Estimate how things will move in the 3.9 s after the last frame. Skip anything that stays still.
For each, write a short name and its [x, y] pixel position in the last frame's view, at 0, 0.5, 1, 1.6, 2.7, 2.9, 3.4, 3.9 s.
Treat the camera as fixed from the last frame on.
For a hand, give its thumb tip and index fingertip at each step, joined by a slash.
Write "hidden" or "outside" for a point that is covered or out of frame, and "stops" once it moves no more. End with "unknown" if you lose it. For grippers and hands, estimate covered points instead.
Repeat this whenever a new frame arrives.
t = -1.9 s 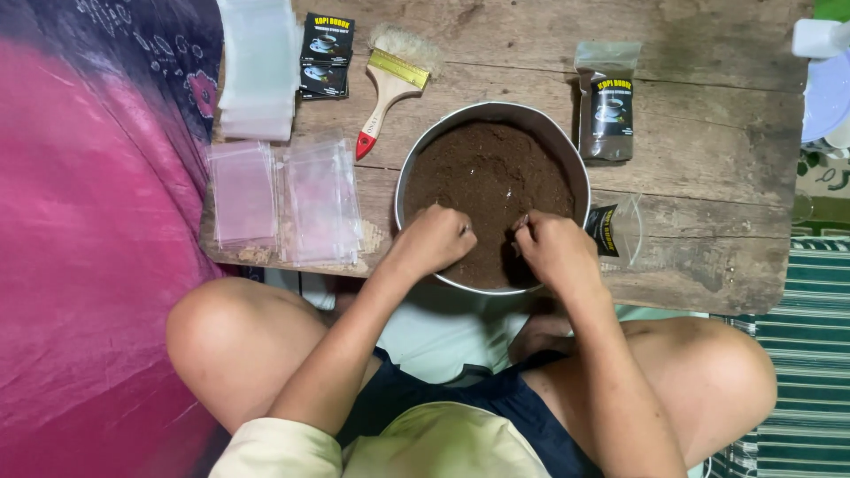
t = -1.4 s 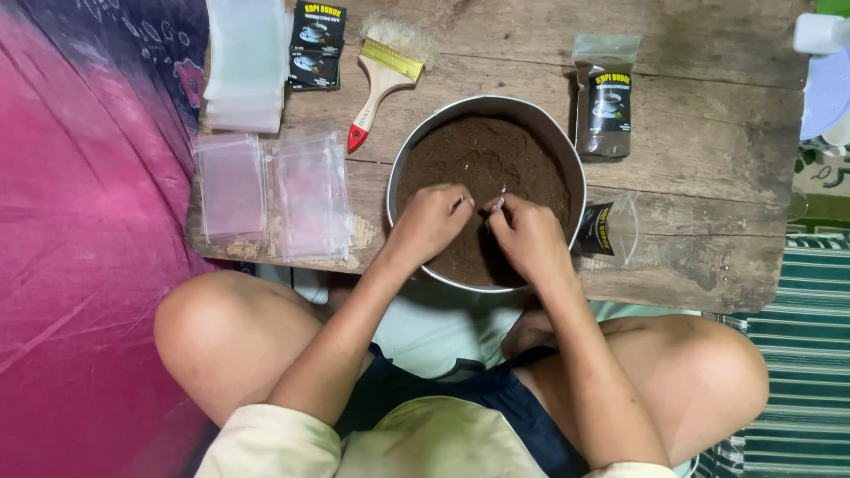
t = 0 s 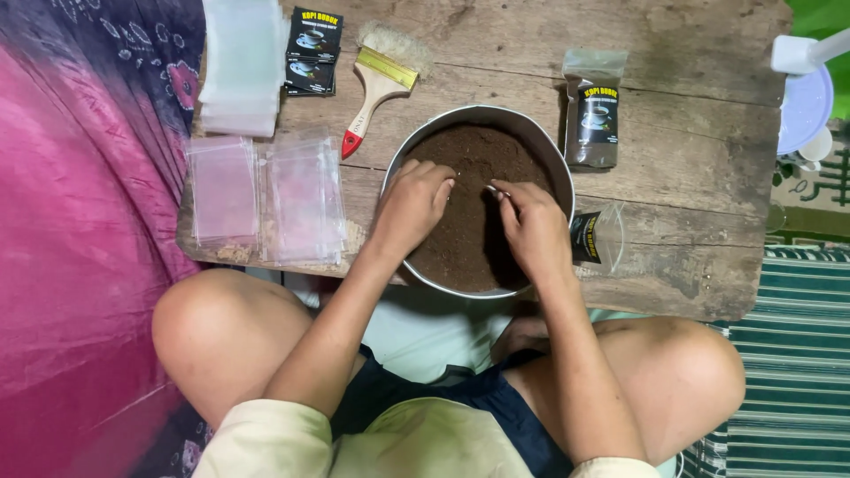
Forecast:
small metal spoon: hidden [431, 193] hidden hidden [446, 195] [447, 192] [454, 185] [500, 185]
small metal spoon: [493, 190] [505, 213] [497, 208] stops
left hand: [447, 187]/[451, 179] [444, 215]/[439, 221] [459, 215]/[451, 221] [450, 202]/[456, 204] [438, 187]/[448, 187] [438, 183]/[448, 183] [442, 174]/[452, 174] [486, 170]/[497, 173]
right hand: [503, 199]/[493, 186] [508, 218]/[508, 219] [497, 215]/[495, 214] [499, 208]/[492, 204] [488, 223]/[503, 177] [484, 222]/[506, 170] [560, 231]/[564, 212] [536, 256]/[624, 180]

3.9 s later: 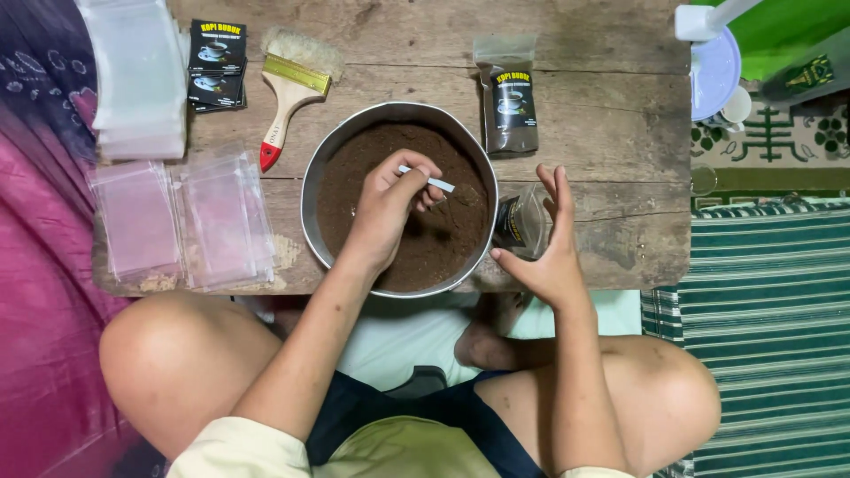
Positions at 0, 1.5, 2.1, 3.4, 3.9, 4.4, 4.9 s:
small metal spoon: [442, 185] hidden [407, 224] hidden hidden hidden hidden
small metal spoon: [431, 206] [431, 206] [422, 203] [437, 194] [420, 167] [444, 202] [430, 195]
left hand: [426, 171]/[438, 172] [385, 225]/[386, 221] [401, 220]/[405, 229] [381, 198]/[382, 200] [374, 176]/[385, 168] [373, 200]/[377, 210] [397, 201]/[408, 201]
right hand: [488, 252]/[563, 167] [565, 208]/[563, 197] [430, 213]/[425, 192] [445, 204]/[437, 187] [430, 174]/[420, 163] [447, 212]/[453, 203] [434, 200]/[428, 194]

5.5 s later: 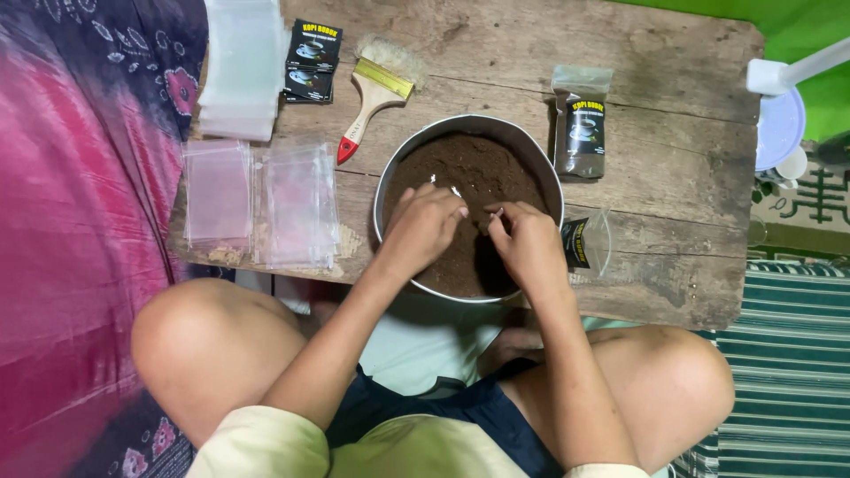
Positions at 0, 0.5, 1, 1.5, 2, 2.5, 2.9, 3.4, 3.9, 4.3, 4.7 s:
small metal spoon: hidden hidden hidden [447, 211] [447, 197] [460, 186] [513, 196] [554, 209] [574, 236] [512, 192] [497, 185]
left hand: [459, 213]/[462, 218] [433, 205]/[434, 212] [453, 219]/[458, 224] [435, 196]/[448, 204] [434, 184]/[445, 190] [443, 170]/[456, 176] [501, 178]/[514, 184] [543, 190]/[554, 198] [571, 235]/[575, 237] [495, 180]/[508, 186] [465, 229]/[468, 230]
right hand: [494, 221]/[488, 213] [500, 226]/[495, 221] [495, 231]/[489, 226] [496, 225]/[488, 215] [490, 229]/[494, 200] [549, 265]/[554, 255] [628, 274]/[660, 200] [526, 251]/[585, 198] [528, 245]/[567, 209] [575, 264]/[628, 201] [539, 262]/[552, 241]

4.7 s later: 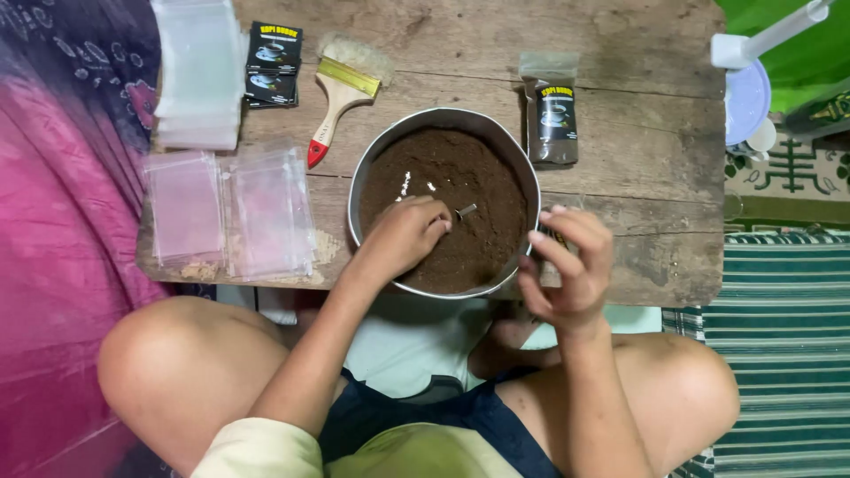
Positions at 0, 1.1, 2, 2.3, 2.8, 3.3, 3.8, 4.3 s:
small metal spoon: [471, 179] [443, 166] [433, 244] [435, 212] [424, 157] [427, 177] [429, 198] [409, 174]
small metal spoon: [466, 210] [467, 182] [473, 224] [464, 205] [462, 183] [477, 207] [466, 204] [462, 207]
left hand: [443, 226]/[447, 226] [443, 191]/[445, 190] [432, 233]/[433, 242] [430, 201]/[436, 201] [429, 176]/[427, 179] [421, 195]/[429, 204] [420, 186]/[432, 191] [394, 159]/[407, 163]
right hand: [518, 254]/[528, 232] [469, 194]/[464, 182] [476, 225]/[479, 230] [467, 215]/[466, 210] [465, 193]/[462, 185] [476, 215]/[475, 210] [464, 211]/[457, 203] [461, 214]/[456, 203]

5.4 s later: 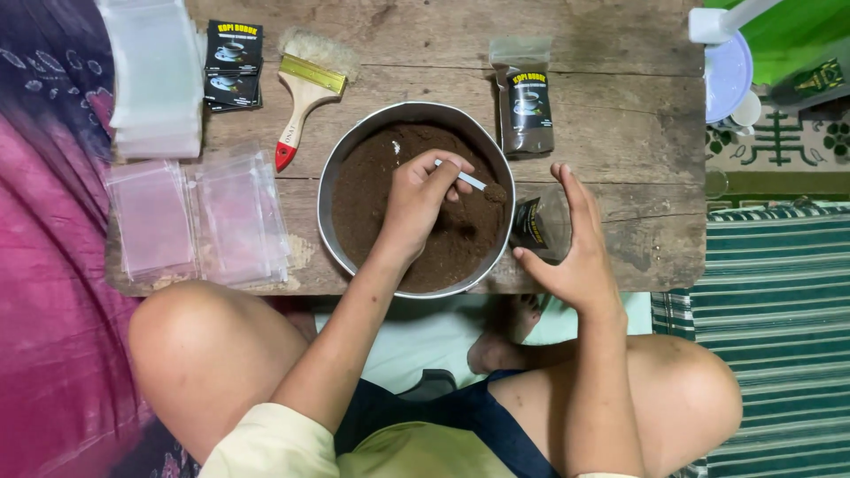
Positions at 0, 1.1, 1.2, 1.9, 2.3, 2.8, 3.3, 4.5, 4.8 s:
small metal spoon: [471, 181] [490, 185] [477, 183] [436, 211] [421, 221] [413, 205] hidden hidden [390, 271]
small metal spoon: hidden hidden hidden [434, 194] [446, 187] [440, 195] [446, 169] [454, 215] [449, 250]
left hand: [457, 167]/[471, 169] [477, 175]/[491, 178] [465, 171]/[476, 175] [395, 210]/[399, 211] [418, 213]/[423, 217] [408, 198]/[419, 199] [406, 180]/[411, 184] [418, 224]/[419, 230] [406, 242]/[404, 252]
right hand: [511, 250]/[563, 167] [527, 233]/[543, 174] [538, 227]/[548, 170] [434, 210]/[439, 149] [449, 192]/[447, 186] [445, 196]/[443, 191] [450, 172]/[442, 169] [453, 215]/[451, 222] [455, 233]/[460, 239]

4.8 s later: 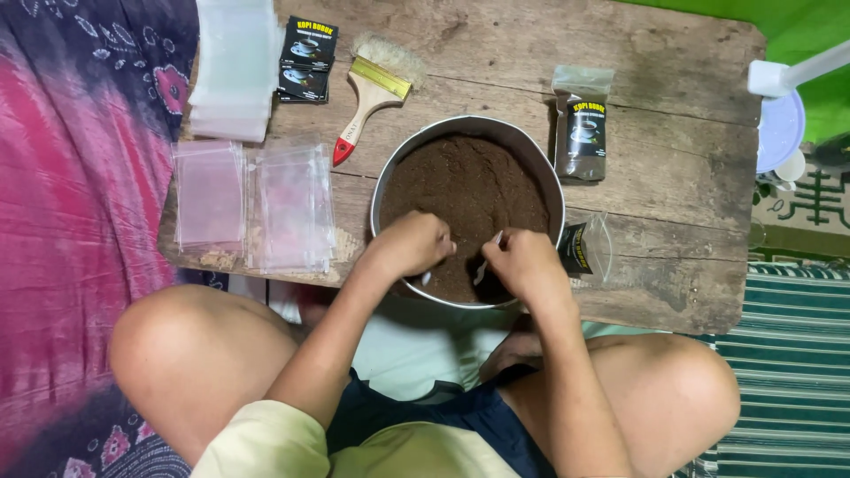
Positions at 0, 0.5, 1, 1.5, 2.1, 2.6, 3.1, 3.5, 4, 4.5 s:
small metal spoon: [426, 276] [425, 268] [453, 203] [446, 200] [454, 201] [454, 191] [515, 207] [555, 211] [581, 235] [511, 193]
small metal spoon: [485, 263] [489, 262] [489, 202] [491, 211] stops
left hand: [446, 250]/[442, 260] [442, 245]/[440, 252] [457, 208]/[455, 209] [450, 205]/[456, 212] [443, 185]/[456, 193] [445, 174]/[455, 184] [508, 187]/[516, 197] [547, 194]/[558, 203] [576, 240]/[582, 239] [502, 186]/[513, 193]
right hand: [494, 248]/[496, 255] [497, 250]/[497, 258] [490, 206]/[483, 200] [490, 217]/[486, 213] [495, 221]/[491, 214] [501, 228]/[516, 183] [585, 316]/[637, 239] [544, 264]/[598, 193] [535, 251]/[566, 214] [554, 258]/[609, 195]

